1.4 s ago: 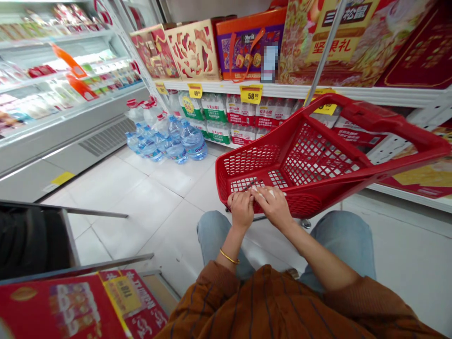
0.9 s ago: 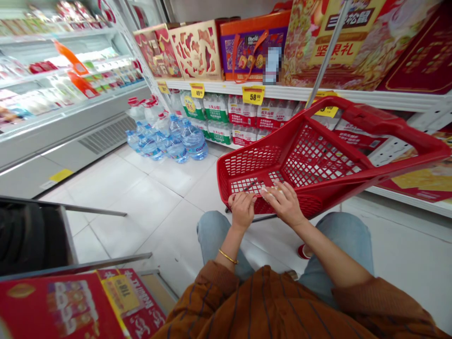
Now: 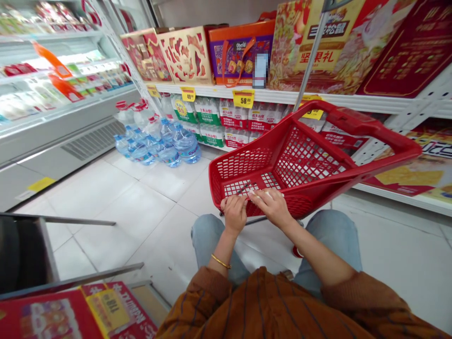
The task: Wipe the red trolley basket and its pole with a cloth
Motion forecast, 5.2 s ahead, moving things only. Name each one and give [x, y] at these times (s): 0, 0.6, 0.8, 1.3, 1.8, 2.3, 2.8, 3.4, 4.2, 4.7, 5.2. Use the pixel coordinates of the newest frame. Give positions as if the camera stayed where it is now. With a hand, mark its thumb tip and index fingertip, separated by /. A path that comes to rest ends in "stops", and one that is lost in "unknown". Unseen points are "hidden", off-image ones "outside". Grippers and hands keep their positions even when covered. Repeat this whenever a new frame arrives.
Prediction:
red shopping trolley: [291, 168] [289, 168] [289, 168] [287, 169] [286, 169] [286, 173] [285, 171] [284, 171] [282, 172] stops
white cloth: [260, 194] [277, 190] [258, 193] [269, 192] [270, 191] [269, 196] [271, 197] [273, 196] [282, 194] [265, 196] [281, 193]
left hand: [245, 201]/[248, 198] [244, 200]/[247, 198] [243, 201]/[246, 199] [238, 200]/[241, 199] [235, 200]/[238, 199] [248, 206]/[251, 193] [255, 204]/[258, 198] [254, 203]/[258, 198] [252, 202]/[256, 199] [251, 203]/[255, 200] [249, 199]/[252, 197]
right hand: [257, 201]/[249, 195] [272, 198]/[264, 190] [257, 203]/[248, 196] [266, 198]/[258, 193] [268, 197]/[261, 189] [264, 205]/[257, 197] [269, 204]/[258, 201] [271, 205]/[260, 200] [280, 201]/[270, 196] [262, 202]/[255, 198] [279, 198]/[271, 194]

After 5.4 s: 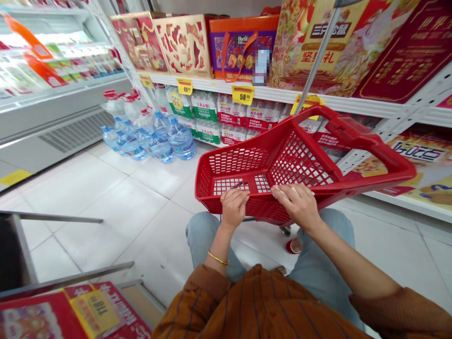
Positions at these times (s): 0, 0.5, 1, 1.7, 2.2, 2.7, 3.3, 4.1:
white cloth: [284, 189] [284, 192] [292, 190] [287, 192] [299, 190] [286, 190] [302, 187] [286, 191]
left hand: [246, 196]/[250, 194] [271, 200]/[270, 185] [270, 201]/[273, 192] [267, 200]/[272, 192] [266, 200]/[272, 193] [264, 199]/[271, 194] [262, 198]/[268, 192] [257, 197]/[263, 193]
right hand: [279, 196]/[270, 190] [279, 197]/[272, 191] [289, 195]/[281, 190] [284, 199]/[274, 192] [295, 195]/[286, 190] [281, 197]/[275, 191] [299, 196]/[290, 188] [283, 196]/[275, 191]

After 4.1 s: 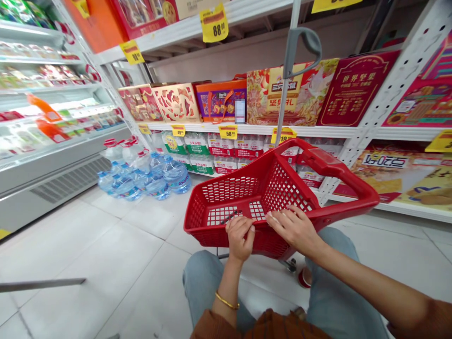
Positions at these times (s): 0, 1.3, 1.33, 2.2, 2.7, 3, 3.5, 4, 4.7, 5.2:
white cloth: [277, 217] [294, 215] [293, 215] [292, 217] [312, 218] [304, 221] [309, 221] [316, 218] [320, 218] [331, 218]
left hand: [252, 226]/[257, 221] [281, 229]/[279, 218] [282, 229]/[279, 218] [274, 226]/[278, 220] [273, 225]/[276, 220] [272, 224]/[276, 221] [272, 225]/[274, 220] [263, 221]/[267, 218] [305, 225]/[304, 211] [300, 222]/[304, 212]
right hand: [275, 222]/[268, 218] [293, 224]/[283, 219] [294, 224]/[283, 219] [292, 228]/[281, 222] [316, 229]/[305, 224] [306, 232]/[297, 226] [307, 230]/[299, 229] [318, 225]/[306, 221] [313, 227]/[305, 223] [329, 226]/[330, 214]

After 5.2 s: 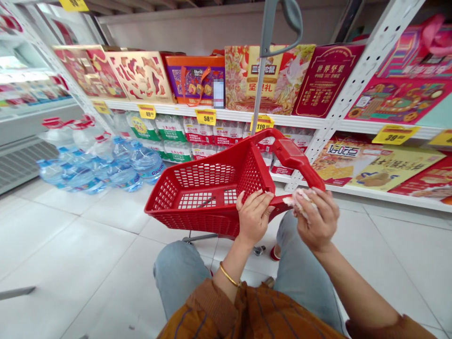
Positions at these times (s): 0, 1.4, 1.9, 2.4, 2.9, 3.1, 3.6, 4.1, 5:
white cloth: [297, 200] [284, 207] [301, 209] [294, 216] [298, 212] [299, 208] [306, 186] [290, 194] [273, 216]
left hand: [271, 206]/[275, 196] [265, 210]/[270, 203] [255, 210]/[260, 203] [271, 213]/[272, 195] [289, 217]/[291, 204] [289, 212]/[291, 203] [278, 212]/[283, 205] [273, 213]/[277, 206] [257, 214]/[264, 209]
right hand: [294, 207]/[295, 196] [280, 215]/[275, 214] [294, 213]/[296, 203] [286, 217]/[294, 203] [291, 211]/[291, 209] [293, 204]/[292, 204] [303, 183]/[309, 170] [300, 192]/[296, 174] [261, 226]/[255, 226]

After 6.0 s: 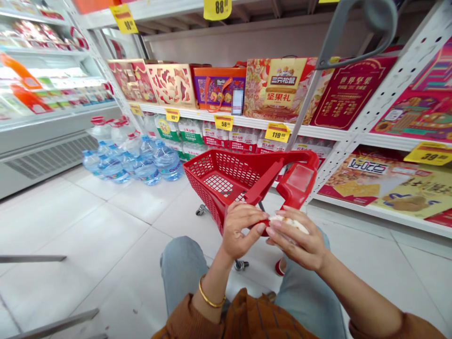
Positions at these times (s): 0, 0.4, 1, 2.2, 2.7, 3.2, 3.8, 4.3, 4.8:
red shopping trolley: [249, 186] [254, 187] [258, 186] [259, 185] [258, 186] [255, 189] [254, 186] stops
white cloth: [288, 224] [295, 218] [291, 216] [300, 203] [276, 217] [296, 199] [278, 214] [281, 210] [280, 204]
left hand: [266, 226]/[271, 220] [265, 227]/[269, 222] [251, 220]/[257, 220] [260, 223]/[265, 220] [254, 224]/[259, 223] [254, 223]/[259, 223] [250, 223]/[256, 224] [249, 222]/[254, 222] [246, 223]/[252, 223]
right hand: [273, 236]/[269, 235] [283, 233]/[280, 229] [278, 229]/[275, 221] [292, 209]/[287, 199] [266, 226]/[259, 217] [289, 198]/[284, 190] [268, 216]/[261, 208] [272, 214]/[265, 204] [274, 206]/[267, 200]

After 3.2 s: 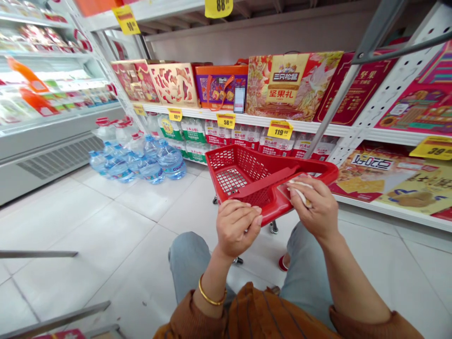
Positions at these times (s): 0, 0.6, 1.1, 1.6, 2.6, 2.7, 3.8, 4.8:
red shopping trolley: [260, 184] [258, 181] [257, 182] [258, 181] [256, 180] [256, 180] [244, 180] [246, 182]
white cloth: [300, 193] [282, 207] [285, 203] [284, 199] [275, 201] [279, 199] [254, 199] [276, 192]
left hand: [259, 216]/[264, 216] [255, 216]/[261, 217] [254, 216]/[260, 215] [252, 216]/[257, 216] [248, 215]/[253, 215] [248, 215]/[253, 214] [243, 216]/[247, 200] [249, 219]/[253, 202]
right hand: [293, 192]/[288, 185] [273, 210]/[266, 202] [276, 207]/[269, 199] [278, 200]/[271, 194] [268, 204]/[262, 197] [272, 202]/[265, 195] [252, 208]/[247, 193] [272, 197]/[267, 186]

